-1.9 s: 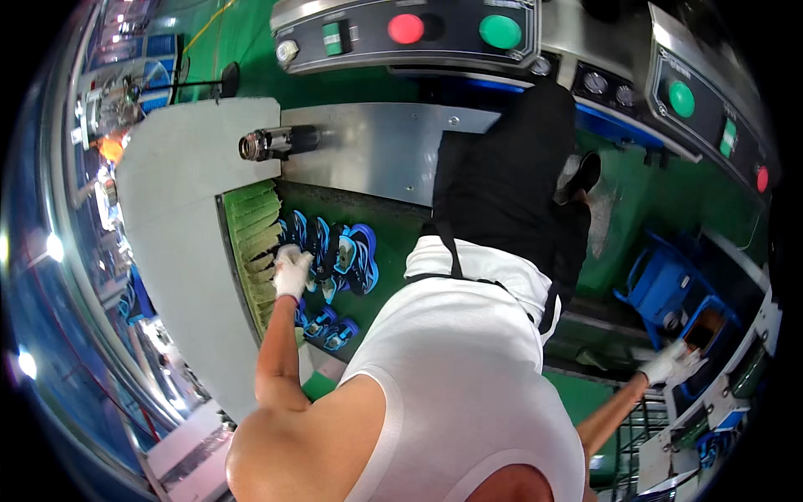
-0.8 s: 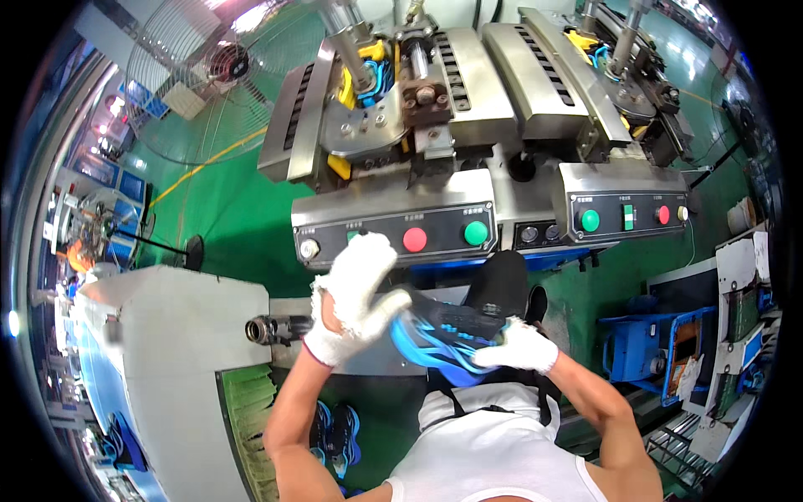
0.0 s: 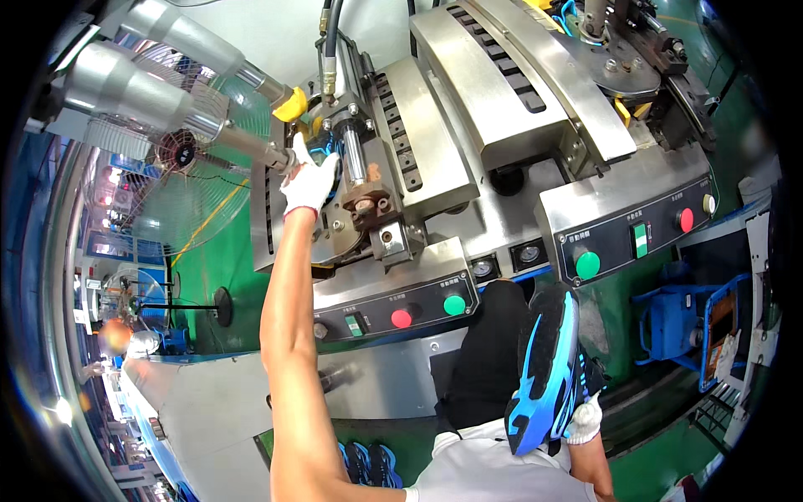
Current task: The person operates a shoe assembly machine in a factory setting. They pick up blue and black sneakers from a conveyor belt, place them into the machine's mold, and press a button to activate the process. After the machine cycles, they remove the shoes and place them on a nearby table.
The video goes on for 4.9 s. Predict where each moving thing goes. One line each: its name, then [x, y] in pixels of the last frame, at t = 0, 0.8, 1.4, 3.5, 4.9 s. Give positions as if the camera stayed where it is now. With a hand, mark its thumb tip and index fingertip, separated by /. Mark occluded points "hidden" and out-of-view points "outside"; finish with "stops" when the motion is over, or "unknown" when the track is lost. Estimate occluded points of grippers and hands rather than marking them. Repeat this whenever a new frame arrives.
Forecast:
blue and black sneaker: [547, 366] [416, 267] [356, 140] hidden hidden
blue and black sneaker: [321, 166] [282, 377] [359, 391] hidden hidden
blue and black sneaker: outside outside outside outside [401, 457]
left hand: [335, 156]/[299, 131] [311, 391]/[284, 373] [390, 411]/[369, 399] [389, 420]/[383, 415] [400, 466]/[392, 464]
right hand: [572, 405]/[562, 358] [449, 302]/[450, 266] [331, 136]/[341, 126] unknown

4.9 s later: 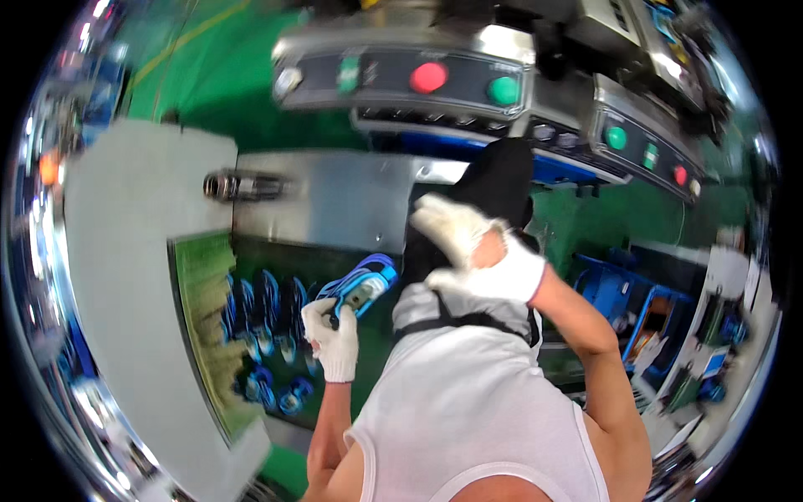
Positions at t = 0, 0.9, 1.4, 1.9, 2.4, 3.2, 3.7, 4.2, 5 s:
blue and black sneaker: hidden [699, 73] [666, 27] [579, 177] [526, 177] [640, 199] [699, 335] [690, 396] [697, 386]
blue and black sneaker: [356, 289] [591, 256] [616, 239] [661, 25] [632, 21] [667, 32] stops
blue and black sneaker: [299, 320] hidden hidden hidden hidden hidden hidden hidden [338, 321]
left hand: [344, 308]/[333, 304] [644, 34]/[633, 5] outside [521, 214]/[544, 206] [488, 232]/[513, 214] [511, 222]/[529, 210] [651, 342]/[675, 346] [522, 260]/[540, 245] [351, 342]/[321, 339]
right hand: [439, 273]/[426, 217] [574, 286]/[573, 293] [599, 274]/[603, 281] [674, 29]/[673, 38] [626, 20]/[633, 28] [548, 134]/[577, 102] [621, 315]/[650, 331] [679, 378]/[677, 385] [557, 226]/[564, 208]

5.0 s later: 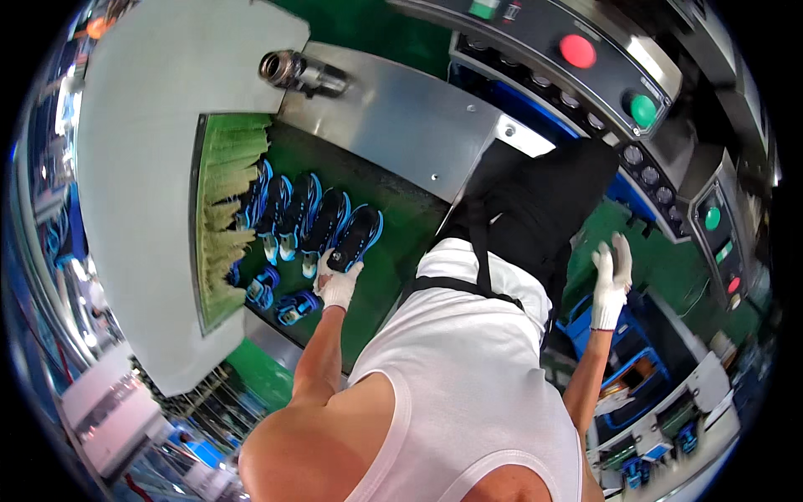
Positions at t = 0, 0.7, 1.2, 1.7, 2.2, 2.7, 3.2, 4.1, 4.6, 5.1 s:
blue and black sneaker: hidden hidden hidden outside outside [396, 106] [398, 88] [676, 351] [669, 436] [686, 433]
blue and black sneaker: [355, 240] [549, 176] [641, 227] [619, 250] [687, 86] outside outside hidden hidden hidden
left hand: [360, 266]/[332, 252] [499, 217]/[456, 84] outside unknown
right hand: [607, 251]/[620, 237] [518, 242]/[515, 240] [633, 285]/[618, 238] [595, 318]/[593, 280] [678, 143]/[683, 136] outside outside [570, 286]/[631, 288] [654, 419]/[656, 428] [656, 322]/[661, 321]

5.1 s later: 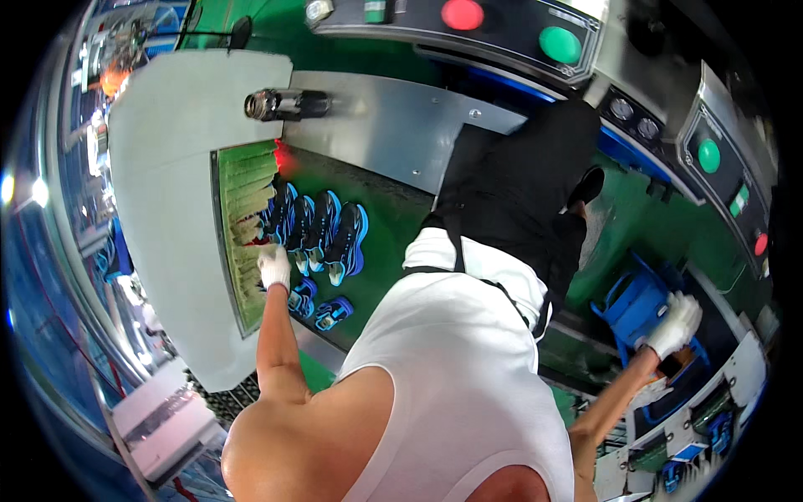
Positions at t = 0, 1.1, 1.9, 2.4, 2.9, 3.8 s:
blue and black sneaker: [334, 314] [362, 260] [654, 310] [666, 292] [755, 265] hidden
left hand: [283, 241]/[275, 244] [354, 269]/[350, 266] unknown
right hand: [683, 305]/[689, 304] [381, 264]/[371, 225] [628, 323]/[628, 299] [635, 320]/[633, 295] [732, 287]/[732, 279] unknown

